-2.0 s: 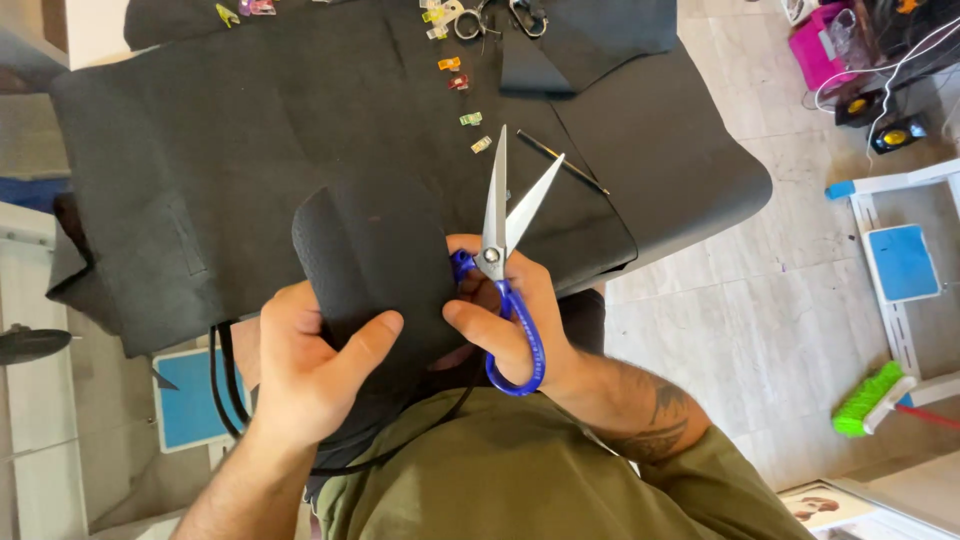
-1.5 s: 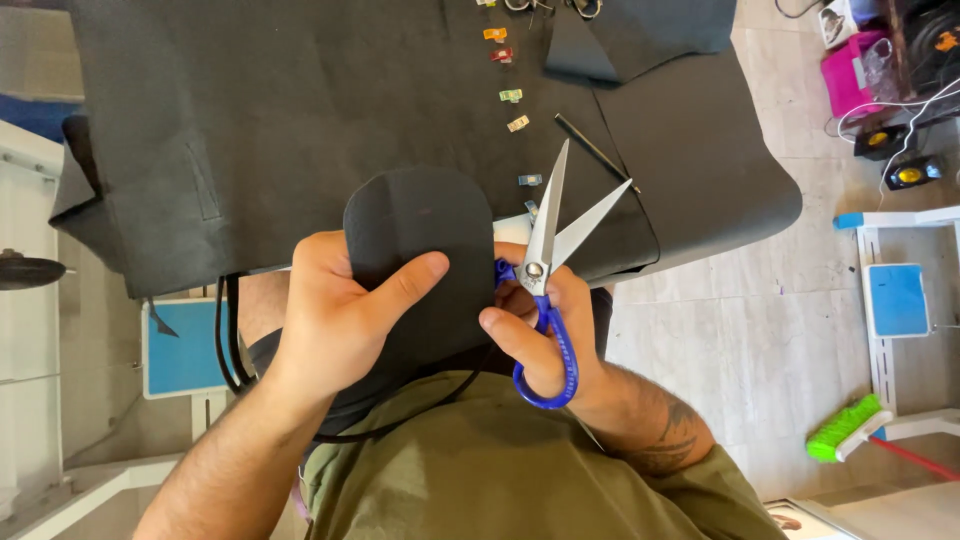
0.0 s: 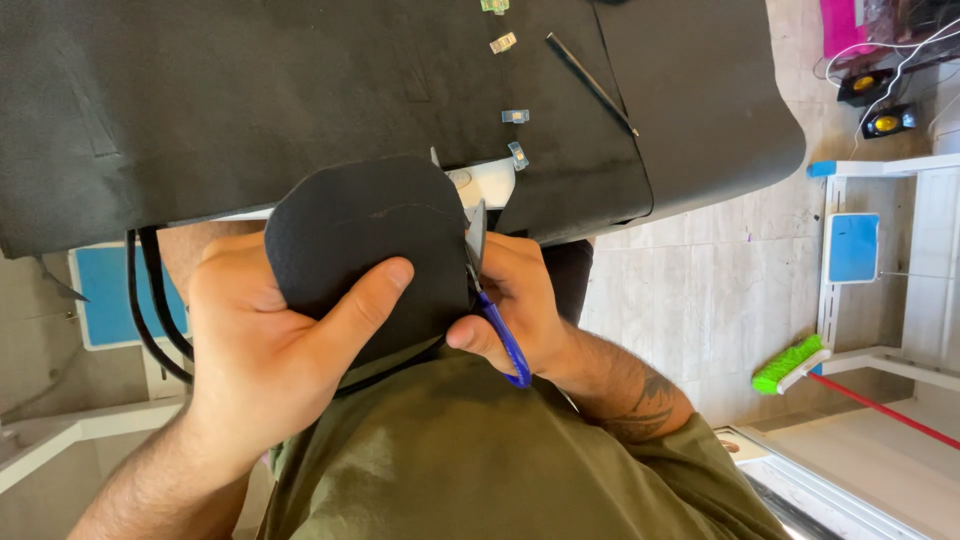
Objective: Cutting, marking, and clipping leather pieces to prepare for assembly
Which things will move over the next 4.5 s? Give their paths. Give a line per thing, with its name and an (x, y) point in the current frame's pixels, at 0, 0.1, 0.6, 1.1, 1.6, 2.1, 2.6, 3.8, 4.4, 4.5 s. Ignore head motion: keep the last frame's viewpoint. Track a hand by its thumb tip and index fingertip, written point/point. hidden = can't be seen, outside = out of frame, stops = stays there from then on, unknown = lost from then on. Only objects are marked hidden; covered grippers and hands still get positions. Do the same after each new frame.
black leather strip with rounded ends: (375, 247) (374, 248) (372, 248) (366, 253) (356, 262) (351, 275) (356, 288) (376, 339) (379, 347) (380, 347)
blue-handled scissors: (475, 278) (475, 278) (471, 281) (466, 283) (465, 289) (461, 298) (465, 310) stops
left hand: (390, 264)/(286, 323) (390, 264)/(293, 324) (389, 268)/(309, 323) (385, 271)/(320, 316) (382, 279)/(288, 334) (369, 298)/(289, 342) (368, 312)/(326, 356) (374, 299)/(278, 342) (382, 303)/(281, 341) (384, 304)/(280, 336)
right hand: (461, 335)/(474, 299) (458, 335)/(471, 298) (455, 328)/(468, 302) (449, 327)/(473, 308) (446, 332)/(479, 317) (444, 340)/(475, 324) (445, 347)/(439, 320) (465, 369)/(443, 317) (457, 354)/(452, 324) (458, 354)/(461, 326)

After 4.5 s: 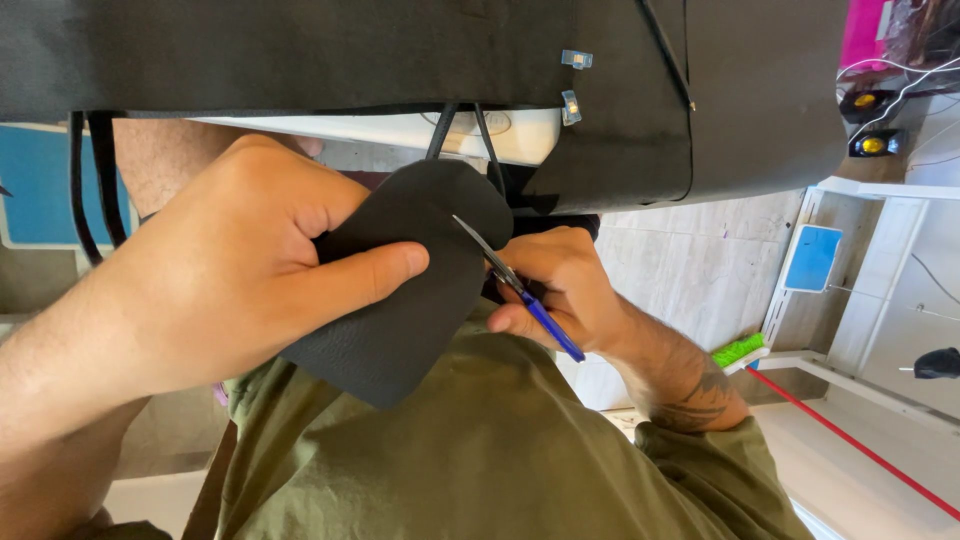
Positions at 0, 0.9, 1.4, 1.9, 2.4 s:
black leather strip with rounded ends: (413, 305) (411, 310) (410, 316) (403, 324) (394, 321)
left hand: (421, 252)/(292, 275) (421, 259)/(291, 274) (421, 266)/(308, 296) (419, 268)/(314, 301) (413, 251)/(285, 279)
right hand: (495, 323)/(489, 288) (494, 329)/(461, 268) (489, 325)/(477, 286) (480, 324)/(472, 291) (483, 339)/(465, 285)

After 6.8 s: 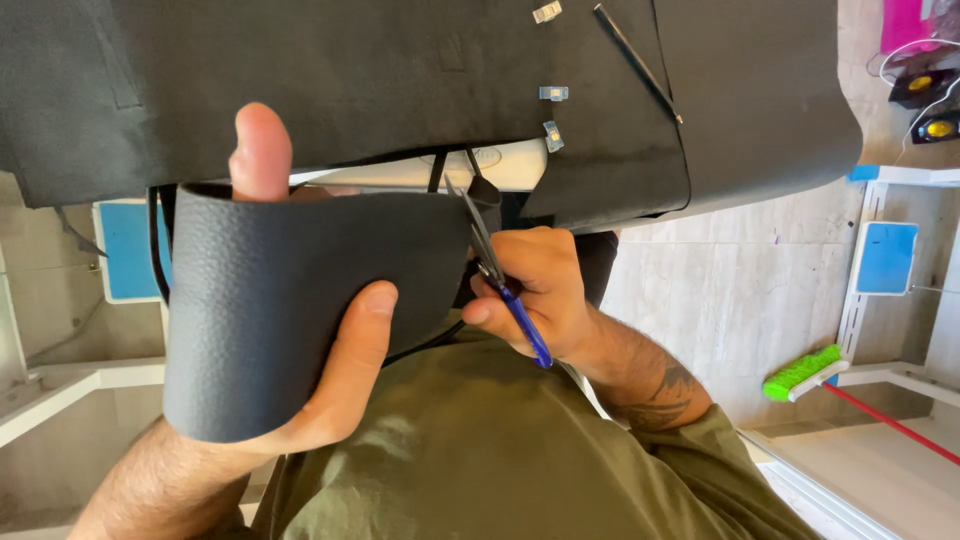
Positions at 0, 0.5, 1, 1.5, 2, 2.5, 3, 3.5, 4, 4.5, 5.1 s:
black leather strip with rounded ends: (285, 293) (237, 283) (250, 262) (264, 258) (257, 259) (336, 239) (476, 228) (459, 121) (397, 73) (361, 100) (401, 143)
blue-handled scissors: (494, 273) (502, 266) (482, 274) (477, 279) (497, 274) (552, 230) (613, 144) (719, 49) (578, 187) (569, 213) (563, 217)
left hand: (373, 278)/(336, 190) (265, 124)/(296, 175) (337, 144)/(336, 260) (325, 226)/(319, 270) (348, 267)/(305, 213) (418, 238)/(404, 182) (496, 438)/(507, 395) (464, 154)/(423, 123) (355, 67)/(259, 20) (404, 142)/(269, 163) (421, 173)/(324, 178)
right hand: (478, 313)/(498, 302) (485, 303)/(464, 282) (481, 332)/(440, 278) (471, 332)/(452, 290) (488, 312)/(462, 283) (469, 279)/(478, 201) (540, 227)/(511, 163) (632, 138)/(576, 60) (562, 270)/(496, 155) (580, 342)/(540, 232) (548, 295)/(533, 233)

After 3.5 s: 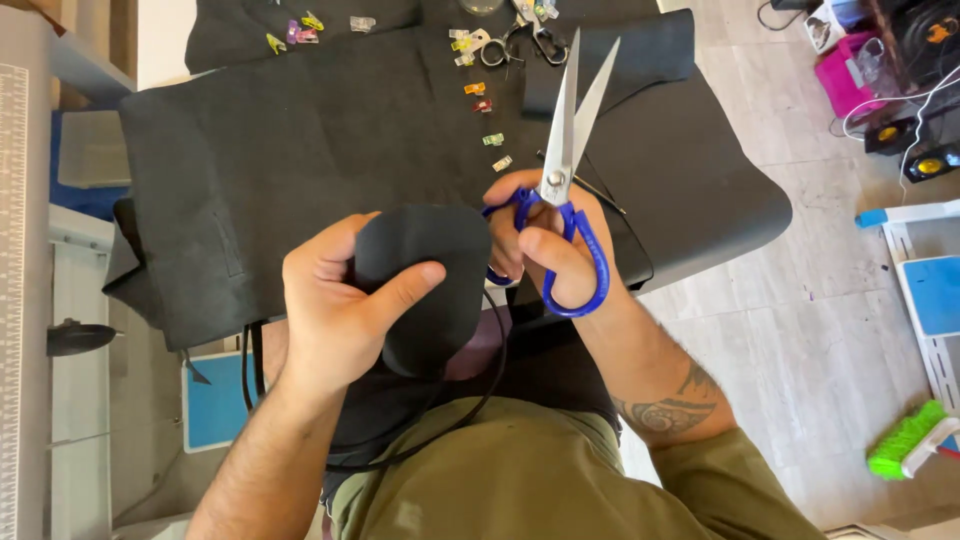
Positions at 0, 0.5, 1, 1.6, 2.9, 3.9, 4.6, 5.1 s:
black leather strip with rounded ends: (427, 247) (380, 232) (363, 248) (389, 265) (389, 270) (391, 274) (380, 273) (279, 332)
blue-handled scissors: (557, 185) (497, 272) (485, 285) (488, 290) (480, 292) (478, 296) (501, 262) (635, 160)
left hand: (434, 266)/(406, 253) (359, 234)/(316, 224) (388, 264)/(321, 285) (402, 279)/(349, 290) (397, 279)/(346, 296) (398, 283)/(347, 299) (376, 282)/(320, 295) unknown
right hand: (518, 238)/(487, 203) (487, 318)/(451, 262) (485, 348)/(483, 302) (471, 329)/(483, 305) (461, 330)/(480, 307) (458, 325)/(474, 316) (489, 308)/(464, 253) (631, 185)/(655, 135)

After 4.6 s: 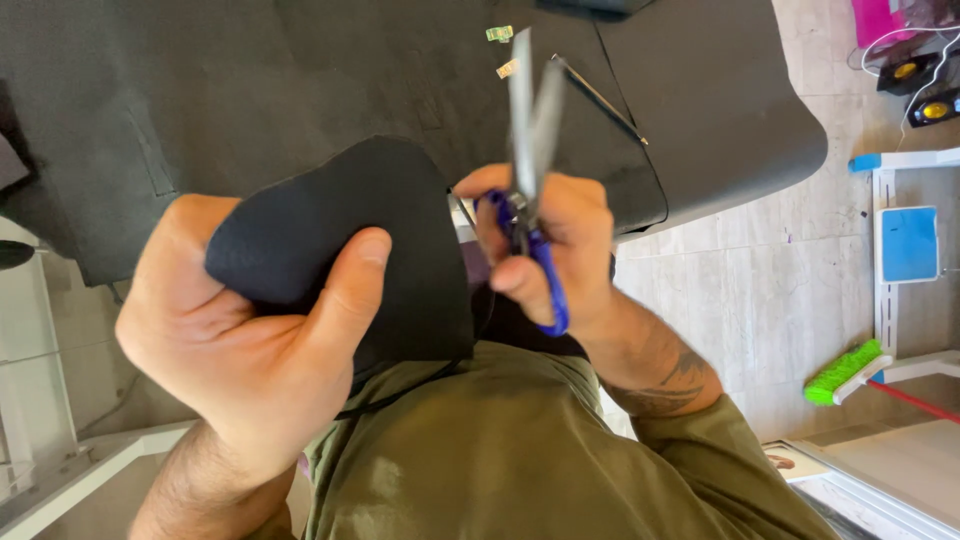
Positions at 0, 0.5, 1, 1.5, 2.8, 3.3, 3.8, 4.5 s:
black leather strip with rounded ends: (360, 213) (227, 281) (117, 337) (274, 323) (651, 311) (631, 319) (582, 359) hidden
blue-handled scissors: (523, 210) (670, 79) (691, 85) (692, 104) stops
black leather bag body with handles and clipped edge: (270, 90) (270, 90) (270, 90) (270, 90) (312, 78) (302, 64) (237, 22) (84, 193)
right hand: (512, 276)/(471, 191) (661, 111)/(701, 47) (709, 122)/(714, 63) (614, 233)/(583, 195) (667, 347)/(626, 304) (686, 246)/(631, 282) (612, 294)/(615, 303) unknown

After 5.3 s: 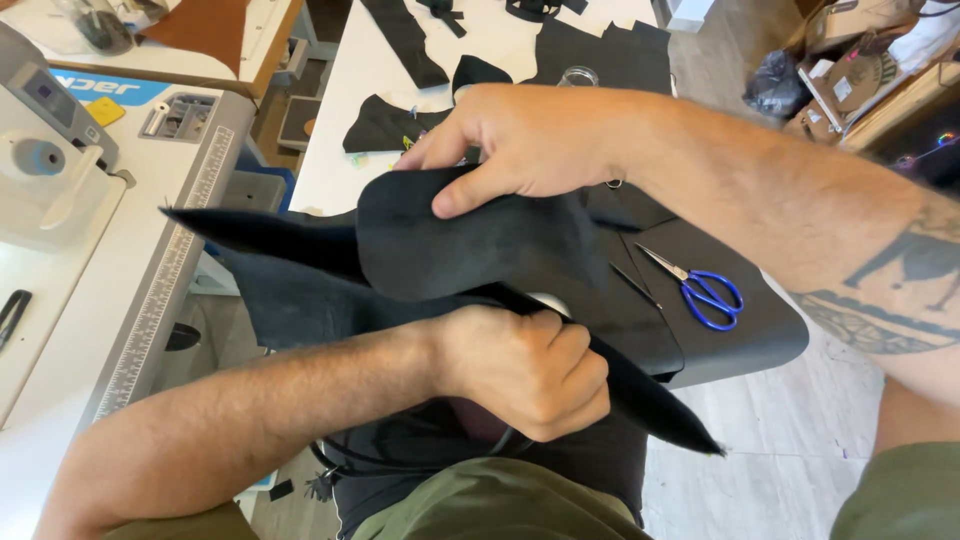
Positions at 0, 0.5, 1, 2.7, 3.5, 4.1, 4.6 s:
black leather strip with rounded ends: (458, 243) (449, 322) (490, 183) (524, 163) (446, 240) (462, 250) (472, 263)
black leather bag body with handles and clipped edge: (375, 312) (322, 294) (454, 286) (477, 307) (513, 319) (527, 338) (524, 338)
left hand: (598, 371)/(562, 378) (582, 376)/(563, 382) (526, 380)/(500, 396) (402, 177)/(365, 41) (396, 208)/(445, 124) (400, 234)/(451, 178) (465, 229)/(453, 212)
right hand: (442, 214)/(412, 218) (420, 289)/(407, 293) (474, 153)/(507, 145) (575, 106)/(587, 100) (453, 172)/(488, 178) (463, 205)/(511, 215) (461, 231)/(510, 234)

